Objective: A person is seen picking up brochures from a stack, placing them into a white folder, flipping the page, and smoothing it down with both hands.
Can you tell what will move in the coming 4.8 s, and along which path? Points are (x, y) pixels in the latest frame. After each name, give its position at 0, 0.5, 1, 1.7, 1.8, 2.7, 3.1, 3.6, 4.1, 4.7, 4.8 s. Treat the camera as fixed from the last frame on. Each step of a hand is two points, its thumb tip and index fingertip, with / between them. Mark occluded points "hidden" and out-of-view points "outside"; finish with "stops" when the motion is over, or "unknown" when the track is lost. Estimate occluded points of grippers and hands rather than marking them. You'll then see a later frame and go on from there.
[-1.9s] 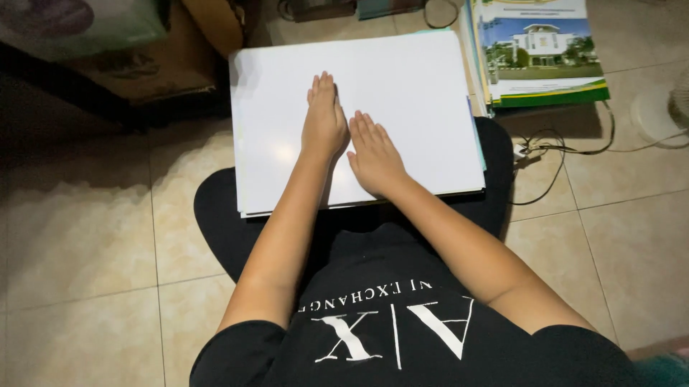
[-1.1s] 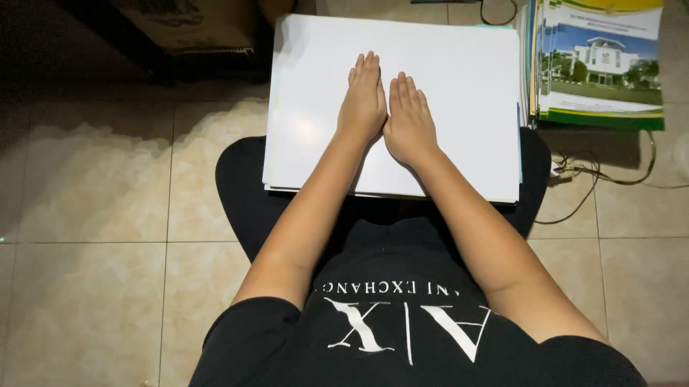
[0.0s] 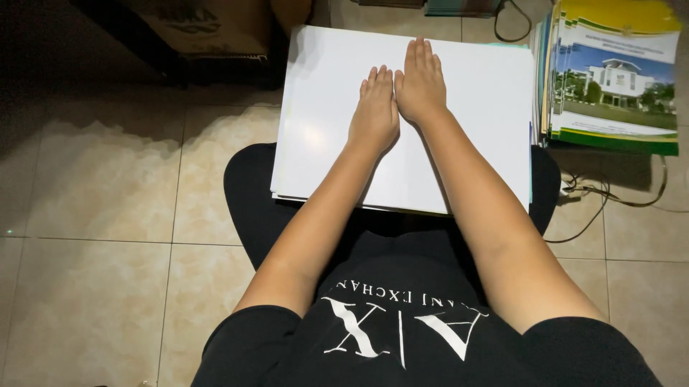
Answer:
left hand: (391, 100)/(389, 73) (386, 96)/(389, 74) (387, 90)/(387, 72) (381, 95)/(381, 72) (381, 93)/(382, 70) (424, 78)/(416, 51) (406, 118)/(403, 91) (392, 103)/(389, 77) (388, 104)/(388, 75) (393, 96)/(384, 74) (387, 98)/(382, 74)
right hand: (400, 73)/(415, 43) (399, 142)/(410, 108) (395, 108)/(410, 81) (400, 68)/(415, 40) (420, 73)/(437, 48) (447, 119)/(464, 97) (445, 121)/(463, 97) (399, 96)/(407, 66) (399, 159)/(407, 125) (398, 95)/(410, 64) (400, 118)/(405, 86)

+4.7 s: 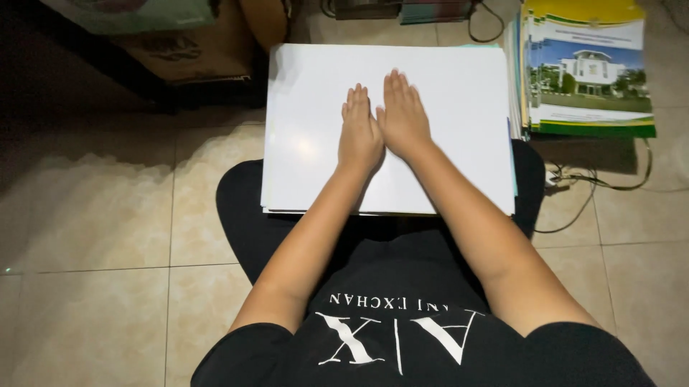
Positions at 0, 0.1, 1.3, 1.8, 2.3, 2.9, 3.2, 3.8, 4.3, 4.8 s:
green and yellow brochure folder: (589, 66) (589, 66) (589, 66) (589, 66) (595, 67) (587, 70) (586, 73) (566, 86) (539, 94) (463, 133)
left hand: (375, 111)/(365, 90) (370, 114)/(363, 90) (403, 111)/(396, 81) (405, 141)/(397, 113) (399, 139)/(393, 111) (398, 138)/(394, 113) (399, 138)/(393, 114) (397, 139)/(390, 114) (389, 138)/(391, 116) (401, 145)/(401, 120)
right hand: (380, 109)/(389, 78) (384, 132)/(386, 100) (426, 138)/(442, 109) (426, 130)/(438, 106) (553, 121)/(557, 110) (536, 126)/(550, 123) (549, 125)/(553, 128) (580, 147)/(567, 154) (544, 191)/(553, 195) (569, 197)/(563, 189)

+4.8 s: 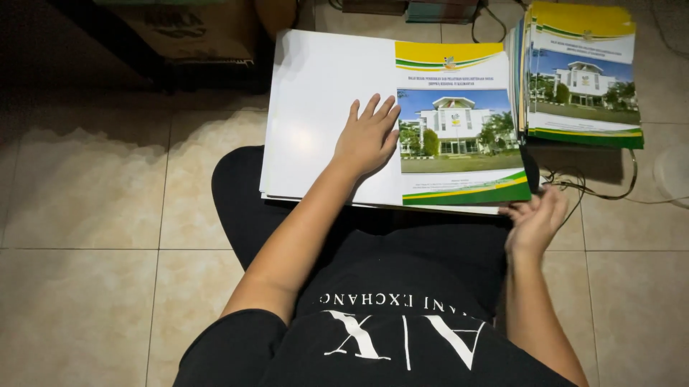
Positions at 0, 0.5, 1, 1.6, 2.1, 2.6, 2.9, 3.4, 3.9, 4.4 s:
green and yellow brochure folder: (458, 123) (452, 126) (452, 125) (449, 126) (453, 125) (459, 118) (416, 116) (392, 128) (384, 124) (391, 114)
left hand: (396, 132)/(398, 108) (399, 141)/(398, 109) (398, 143)/(395, 109) (398, 142)/(395, 109) (397, 144)/(394, 111) (396, 140)/(396, 113) (371, 108)/(373, 91) (370, 96)/(360, 65) (371, 110)/(370, 83) (367, 98)/(368, 69)
right hand: (556, 192)/(550, 185) (517, 202)/(518, 180) (514, 199)/(514, 179) (510, 181)/(510, 168) (542, 168)/(522, 156) (464, 169)/(474, 149) (397, 195)/(436, 145) (392, 178)/(398, 145) (383, 104)/(386, 77) (383, 134)/(390, 104)

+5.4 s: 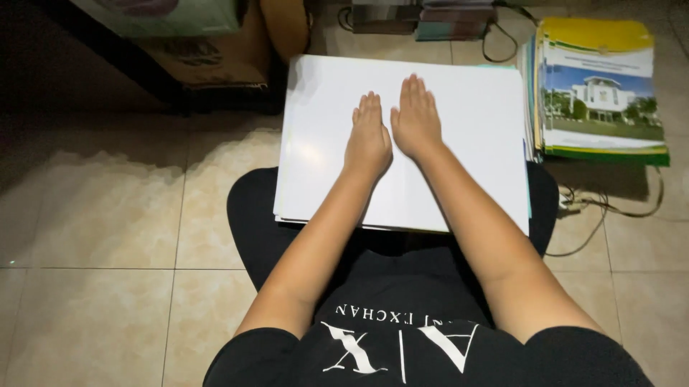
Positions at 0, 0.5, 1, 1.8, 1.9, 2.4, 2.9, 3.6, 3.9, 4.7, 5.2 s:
left hand: (377, 124)/(376, 98) (373, 127)/(375, 100) (373, 128)/(375, 102) (372, 130)/(374, 104) (371, 134)/(371, 102) (392, 139)/(382, 113) (418, 113)/(408, 85) (386, 130)/(382, 106) (389, 132)/(382, 107) (385, 124)/(376, 101) (385, 123)/(377, 102)
right hand: (395, 110)/(407, 83) (395, 185)/(405, 154) (391, 98)/(404, 74) (390, 104)/(404, 80) (396, 91)/(410, 63) (439, 141)/(461, 117) (443, 139)/(460, 116) (398, 185)/(407, 151) (394, 130)/(400, 100) (390, 134)/(399, 107) (429, 114)/(449, 93)

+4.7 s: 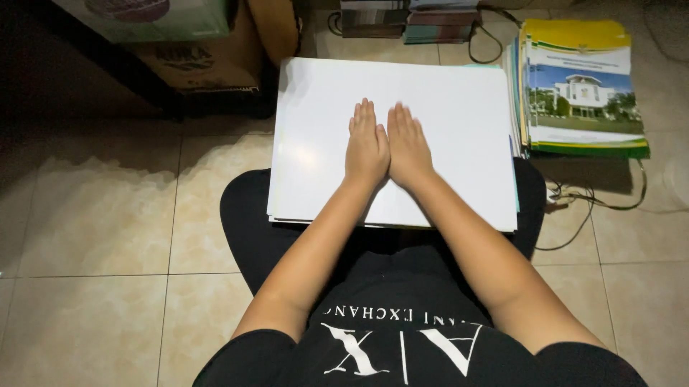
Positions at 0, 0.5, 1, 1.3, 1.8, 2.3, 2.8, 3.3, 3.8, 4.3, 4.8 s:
left hand: (379, 127)/(370, 105) (380, 127)/(371, 106) (380, 129)/(371, 107) (384, 132)/(374, 110) (381, 124)/(372, 103) (380, 129)/(372, 108) (413, 200)/(410, 169) (407, 96)/(397, 66) (378, 115)/(371, 93) (380, 118)/(372, 97) (374, 115)/(368, 93)
right hand: (384, 137)/(393, 110) (422, 117)/(441, 97) (386, 131)/(393, 102) (387, 111)/(401, 86) (386, 155)/(391, 123) (434, 113)/(456, 93) (441, 133)/(459, 113) (441, 136)/(462, 112) (390, 172)/(400, 142) (388, 119)/(398, 92) (381, 127)/(388, 100)

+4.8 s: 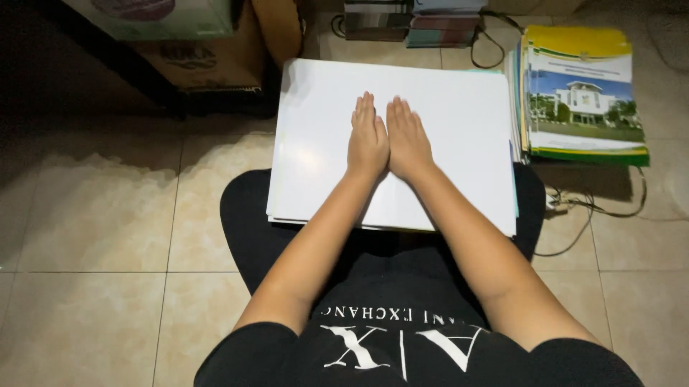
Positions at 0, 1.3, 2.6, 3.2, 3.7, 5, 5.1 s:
green and yellow brochure folder: (584, 96) (584, 96) (591, 88) (489, 127) (465, 145) (464, 148) (468, 139)
left hand: (377, 120)/(370, 97) (415, 86)/(404, 59) (394, 140)/(395, 114) (410, 138)/(404, 118) (406, 140)/(404, 118) (407, 150)/(404, 123) (402, 144)/(402, 122)
right hand: (383, 132)/(391, 105) (433, 142)/(451, 114) (582, 128)/(576, 130) (545, 177)/(568, 163) (521, 197)/(527, 173) (575, 163)/(521, 152) (548, 159)/(505, 147)

